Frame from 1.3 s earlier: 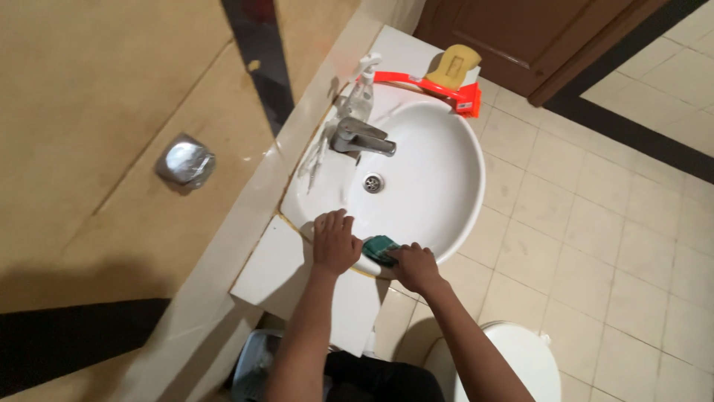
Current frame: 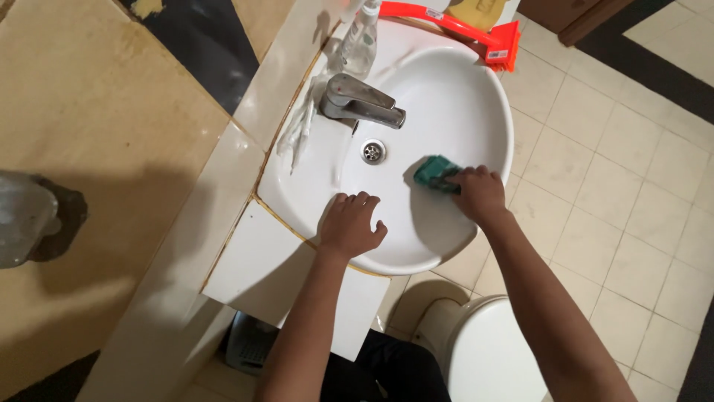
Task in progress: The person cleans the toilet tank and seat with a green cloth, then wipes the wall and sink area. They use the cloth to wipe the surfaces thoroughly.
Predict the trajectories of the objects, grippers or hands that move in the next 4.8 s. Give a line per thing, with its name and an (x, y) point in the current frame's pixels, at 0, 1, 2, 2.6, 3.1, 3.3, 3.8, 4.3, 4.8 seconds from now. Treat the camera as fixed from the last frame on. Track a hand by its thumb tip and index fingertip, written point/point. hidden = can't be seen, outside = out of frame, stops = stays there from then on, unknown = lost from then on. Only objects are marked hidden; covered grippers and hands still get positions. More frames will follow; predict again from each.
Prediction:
green cloth: (438, 174) (406, 177) (394, 182) (383, 188) (368, 147) (366, 158) (410, 84) (374, 141) (426, 209)
left hand: (379, 224)/(376, 203) (382, 222)/(374, 199) (384, 213)/(369, 185) (382, 207)/(365, 175) (381, 203)/(357, 167) (379, 205)/(353, 164) (382, 206)/(356, 160) stops
right hand: (458, 195)/(449, 181) (428, 197)/(415, 189) (428, 199)/(405, 186) (400, 202)/(380, 183) (380, 165)/(375, 149) (383, 179)/(378, 165) (432, 104)/(411, 89) (394, 153)/(376, 141) (444, 213)/(425, 207)

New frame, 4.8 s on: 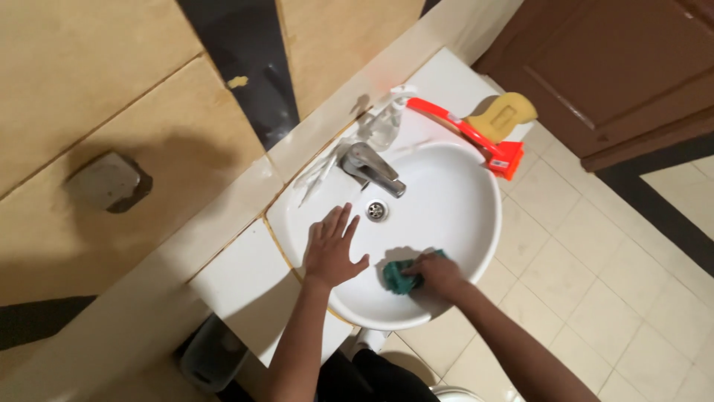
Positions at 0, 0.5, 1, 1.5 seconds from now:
green cloth: (405, 275) (408, 298) (487, 255) (463, 222)
left hand: (366, 256)/(356, 215) (372, 260)/(360, 224) (465, 288)/(468, 248) (444, 258)/(437, 226)
right hand: (419, 284)/(405, 272) (424, 310)/(411, 296) (480, 278)/(466, 270) (461, 246)/(449, 235)

